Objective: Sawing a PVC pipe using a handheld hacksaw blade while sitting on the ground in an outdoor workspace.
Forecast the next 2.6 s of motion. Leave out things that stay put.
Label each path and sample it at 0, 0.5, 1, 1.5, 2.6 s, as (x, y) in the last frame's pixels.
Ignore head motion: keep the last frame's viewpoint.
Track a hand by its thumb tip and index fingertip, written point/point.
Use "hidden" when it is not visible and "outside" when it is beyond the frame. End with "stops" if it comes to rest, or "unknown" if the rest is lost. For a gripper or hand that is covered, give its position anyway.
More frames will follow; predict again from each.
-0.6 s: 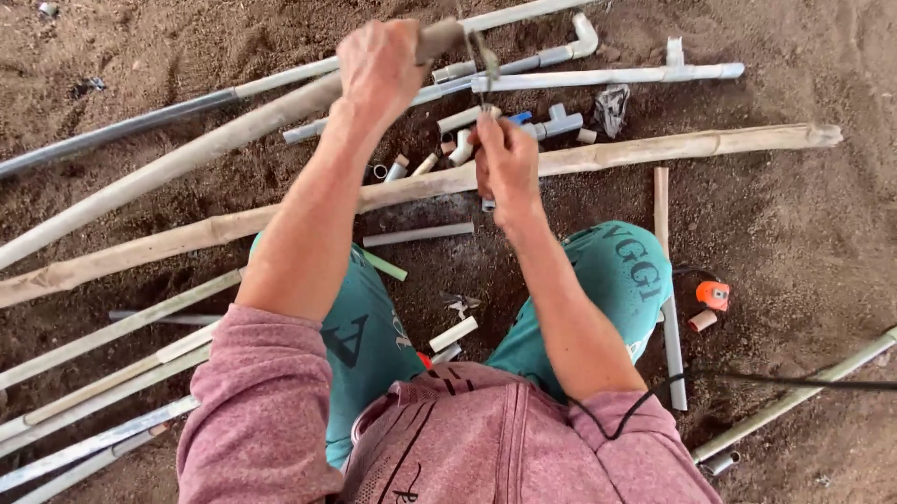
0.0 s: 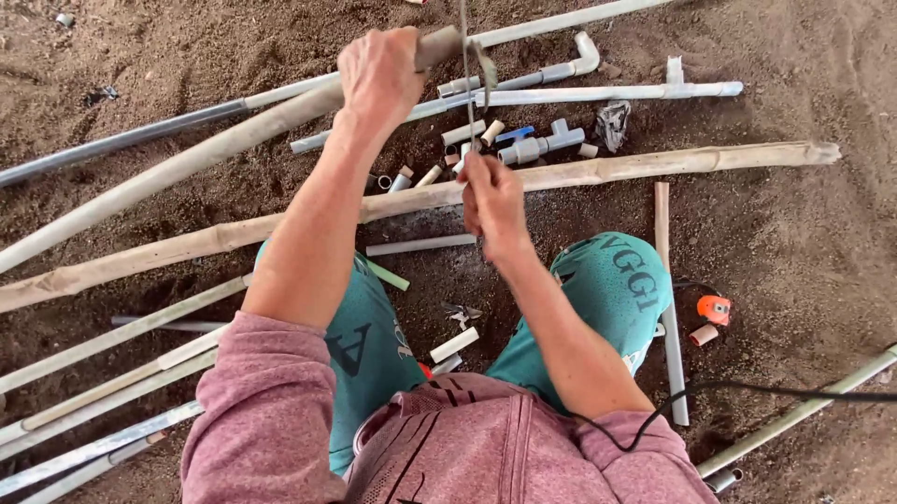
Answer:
long grey PVC pipe: (210, 151) (196, 173) (195, 168) (201, 165) (201, 180)
hacksaw blade: (468, 87) (465, 72) (475, 54) (494, 90) (515, 36)
left hand: (411, 64)/(411, 61) (413, 80)/(411, 81) (422, 80)/(419, 79) (419, 76)/(417, 71) (360, 84)/(343, 72)
right hand: (473, 148)/(466, 176) (468, 152)/(463, 174) (477, 125)/(464, 151) (490, 145)/(475, 170) (499, 86)/(505, 101)

